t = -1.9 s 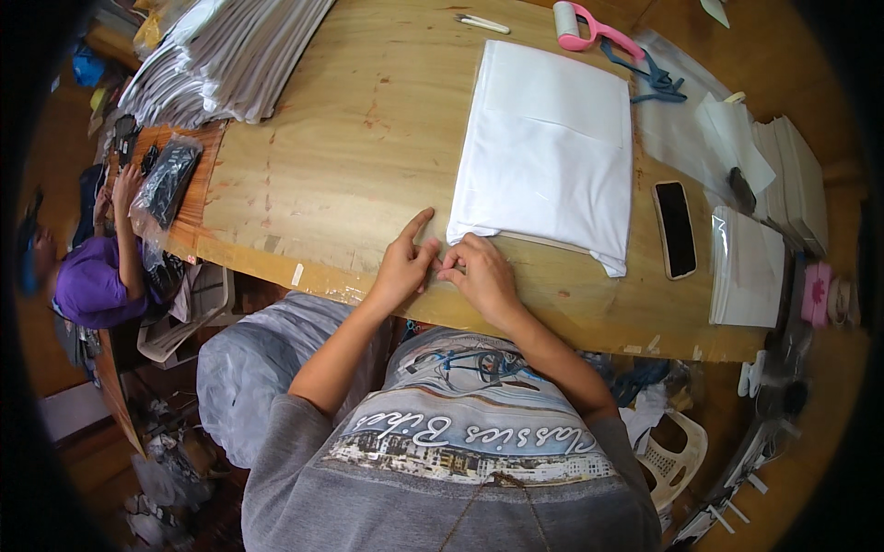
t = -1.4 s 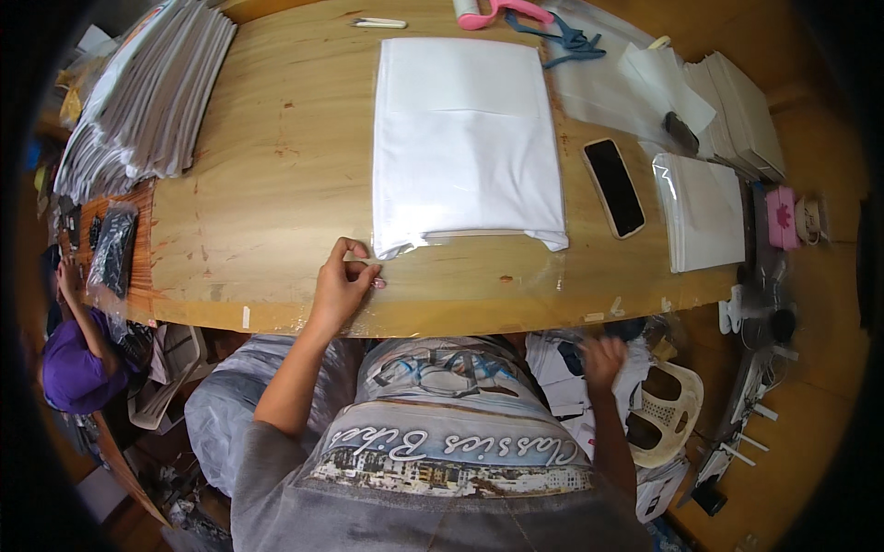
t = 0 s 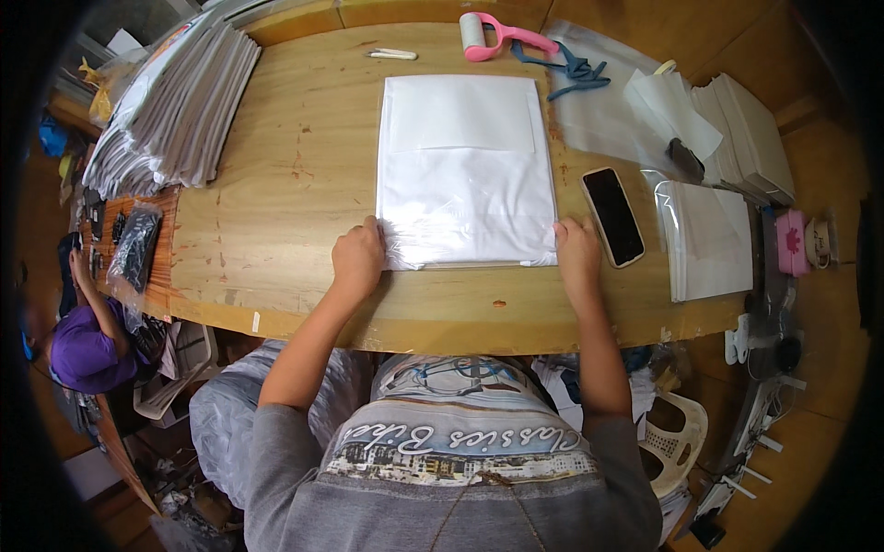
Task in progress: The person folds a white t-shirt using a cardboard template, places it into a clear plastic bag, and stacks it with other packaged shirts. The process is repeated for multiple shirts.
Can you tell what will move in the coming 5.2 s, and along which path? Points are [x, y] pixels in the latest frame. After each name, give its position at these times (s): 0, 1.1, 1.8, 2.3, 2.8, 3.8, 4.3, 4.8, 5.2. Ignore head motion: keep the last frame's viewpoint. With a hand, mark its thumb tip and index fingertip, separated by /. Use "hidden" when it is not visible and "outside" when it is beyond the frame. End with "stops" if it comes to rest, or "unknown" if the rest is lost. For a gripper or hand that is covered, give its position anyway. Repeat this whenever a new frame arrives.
bagged white t-shirt: [466, 168] [464, 158] [474, 245] [476, 242] [477, 249] [207, 263] stops
white Dickies t-shirt: hidden hidden hidden hidden [137, 98] [137, 98] [137, 97] [127, 100] [344, 149]
left hand: [376, 229]/[372, 234] [377, 240]/[385, 214] [442, 160]/[416, 138] [484, 190]/[473, 156] [397, 292]/[386, 288] [79, 182]/[81, 185] [109, 142]/[105, 165] [87, 156]/[90, 154] [278, 288]/[258, 286]
right hand: [557, 222]/[561, 225] [525, 258]/[541, 231] [537, 159]/[554, 137] [492, 177]/[511, 150] [491, 176]/[469, 154] [189, 105]/[194, 100] [163, 80]/[180, 71] [164, 86]/[171, 70] [444, 244]/[452, 189]

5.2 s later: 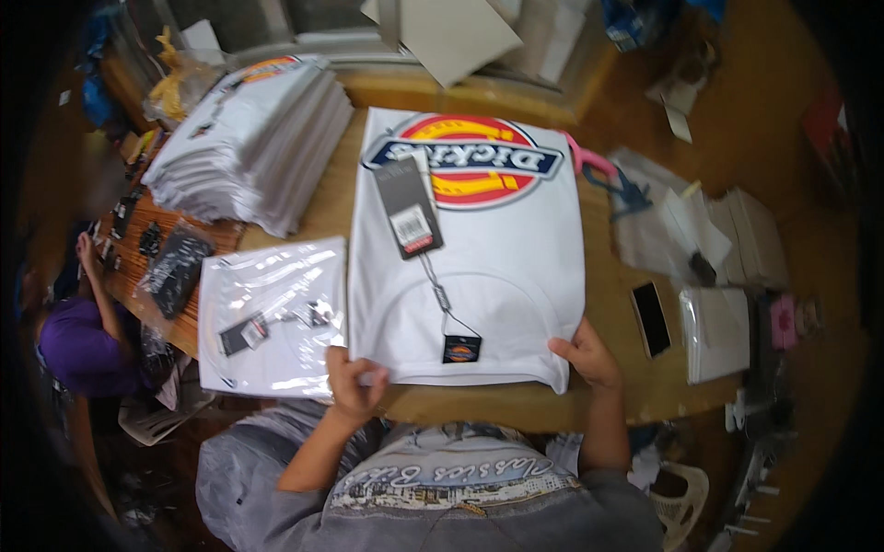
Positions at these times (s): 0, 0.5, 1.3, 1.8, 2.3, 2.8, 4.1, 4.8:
white Dickies t-shirt: [467, 248] [531, 342] stops
white tissue paper sheet: hidden hidden [715, 331] [713, 333] [730, 284] [720, 279] [634, 335] [584, 184]
clear plastic bag: [710, 330] [710, 330] [710, 330] [705, 332] [711, 257] [729, 289] [714, 315] [714, 315]
left hand: [386, 366]/[370, 361] [467, 379]/[456, 370] [480, 316]/[462, 301] [485, 318]/[465, 303] [521, 332]/[507, 326] [546, 411]/[550, 399] [519, 349]/[519, 332] [521, 342]/[518, 323]
right hand: [549, 342]/[552, 298] [638, 383]/[637, 375] [687, 355]/[695, 356] [688, 355]/[692, 355] [769, 241]/[768, 245] [797, 133]/[797, 122] [657, 365]/[662, 363] [636, 222]/[642, 212]

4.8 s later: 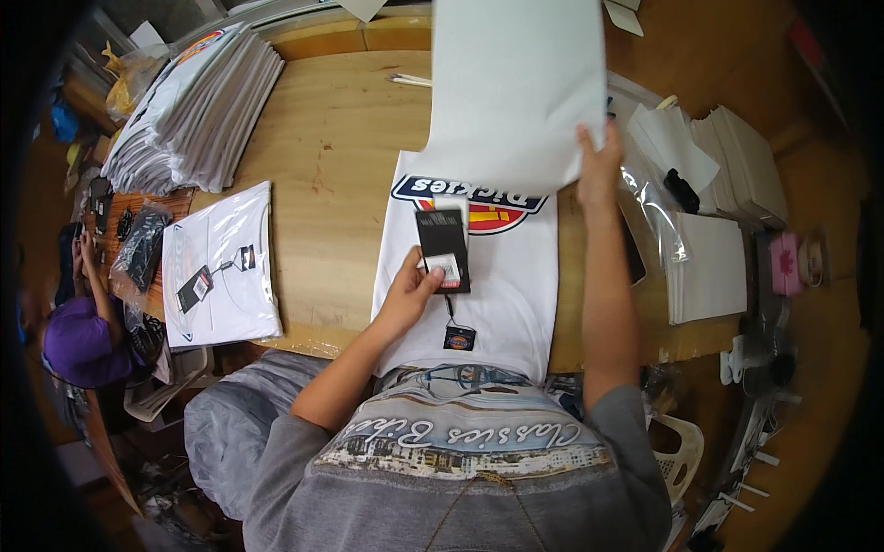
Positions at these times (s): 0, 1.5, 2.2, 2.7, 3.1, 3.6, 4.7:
black smartphone: [633, 251] [613, 238] [608, 234] [614, 233] [506, 207] [475, 245] [475, 245]
white tissue paper sheet: [514, 90] [481, 163] [471, 159] [477, 154] [472, 150] [476, 144] [469, 186]
clear plastic bag: [649, 207] [649, 207] [638, 156] [612, 135] stops
left hand: [441, 267]/[442, 246] [439, 228]/[439, 196] [431, 226]/[437, 195] [433, 229]/[437, 196] [422, 211]/[433, 194] [461, 175]/[467, 166] [390, 254]/[397, 250]
right hand: [578, 123]/[589, 114] [603, 257]/[624, 225] [671, 170]/[672, 173] [605, 257]/[633, 219] [524, 249]/[530, 175] [489, 188]/[479, 173] [545, 243]/[531, 236]

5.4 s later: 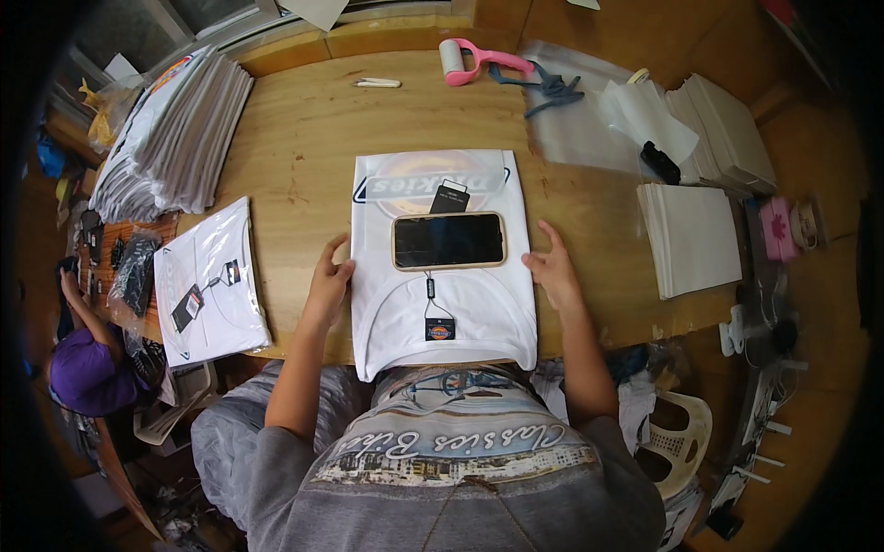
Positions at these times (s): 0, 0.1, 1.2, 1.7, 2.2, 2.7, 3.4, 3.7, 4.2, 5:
clear plastic bag: [583, 117] [583, 117] [558, 173] [423, 111] [388, 83] [347, 53] [347, 102] [335, 88] [390, 91] [433, 96]
left hand: [355, 262]/[347, 244] [350, 281]/[326, 251] [456, 235]/[443, 204] [342, 55]/[341, 24] [273, 72]/outside [443, 52]/outside outside unknown
right hand: [523, 259]/[542, 226] [525, 279]/[549, 240] [497, 184]/[504, 186] [494, 75]/[477, 46] [534, 29]/[478, 33] [440, 21]/outside outside outside outside [514, 148]/[515, 145]

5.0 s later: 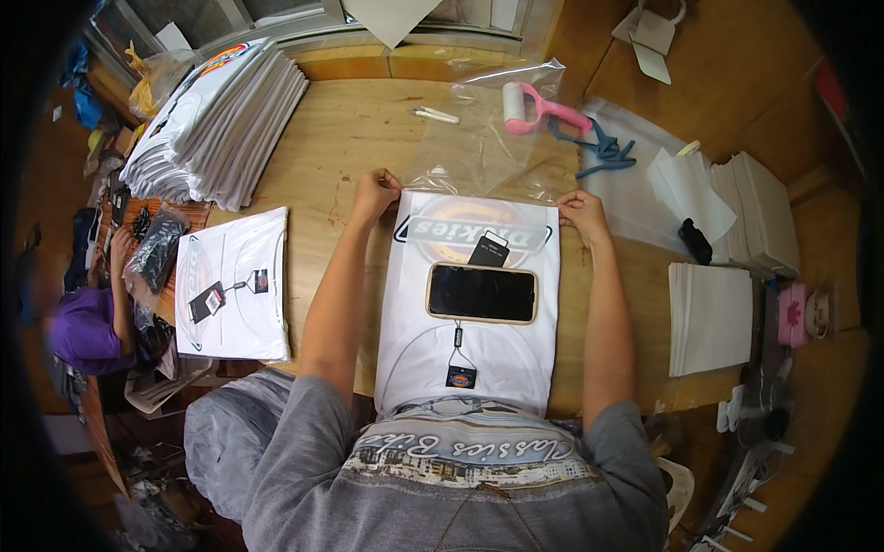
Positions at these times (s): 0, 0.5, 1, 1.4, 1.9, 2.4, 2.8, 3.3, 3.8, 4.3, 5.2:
white Dickies t-shirt: [470, 304] [470, 304] [470, 304] [470, 304] [470, 304] [470, 304] [466, 307] [431, 283] [442, 318] [485, 180] [461, 249]
black smartphone: [482, 293] [482, 293] [473, 293] [628, 272] [631, 288] stops
white tissue paper sheet: [477, 228] [477, 228] [477, 228] [477, 228] [477, 228] [477, 228] [472, 235] [377, 241] hidden hidden [453, 188]
clear plastic bag: [486, 138] [479, 157] [469, 161] [472, 162] [467, 161] [468, 166] [469, 280] [432, 290] [442, 318] [490, 173] [461, 250]
left hand: [396, 192]/[396, 188] [389, 230]/[391, 226] [396, 253]/[383, 233] [393, 266]/[376, 247] [393, 267]/[387, 243] [394, 232]/[392, 233] [371, 345]/[370, 350] [463, 416]/[473, 413] [484, 220]/[468, 200] [405, 24]/[407, 21] [406, 351]/[389, 317]
right hand: [558, 205]/[559, 202] [558, 243]/[561, 241] [489, 322]/[472, 273] [615, 296]/[638, 268] [545, 267]/[565, 244] [553, 243]/[556, 240] [548, 367]/[552, 365] [575, 322]/[582, 305] [532, 348]/[541, 320] [687, 124]/[675, 106] [418, 357]/[414, 344]

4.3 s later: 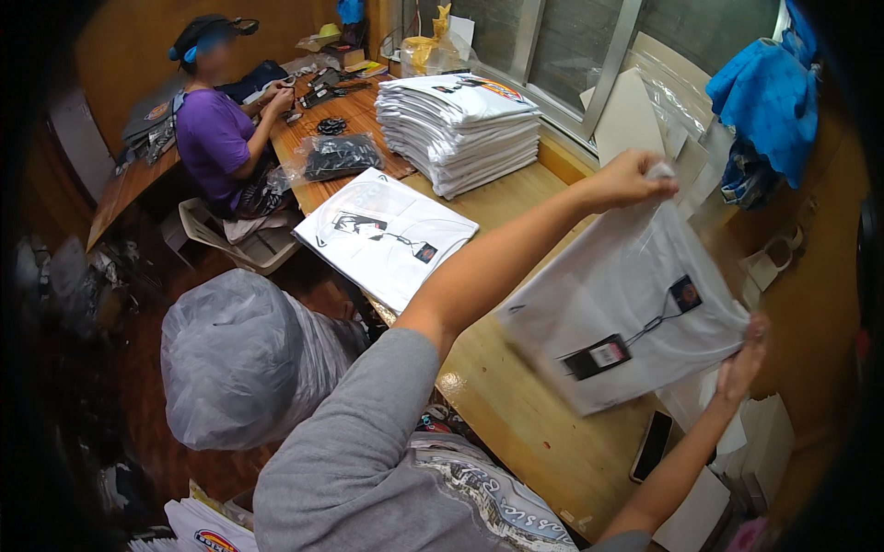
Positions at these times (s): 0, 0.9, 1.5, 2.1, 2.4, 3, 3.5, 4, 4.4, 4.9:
white Dickies t-shirt: [628, 306] [575, 343] stops
clear plastic bag: [628, 306] [575, 343] [574, 344] [573, 345] [579, 355] [576, 354] [576, 350] stops
left hand: [673, 198]/[670, 196] [483, 384]/[488, 353] [481, 373]/[476, 339] [466, 378]/[481, 351] [457, 384]/[481, 369] [457, 386]/[473, 384] [487, 362]/[487, 358] [503, 340]/[494, 339] [506, 367]/[510, 347] [493, 365]/[525, 353]
right hand: [752, 330]/[752, 319] [490, 393]/[494, 383] [472, 396]/[480, 392] [546, 458]/[547, 461] outside [581, 471]/[578, 462] [611, 431]/[606, 434] [609, 417]/[611, 421] [582, 413]/[593, 405] [563, 432]/[596, 420]

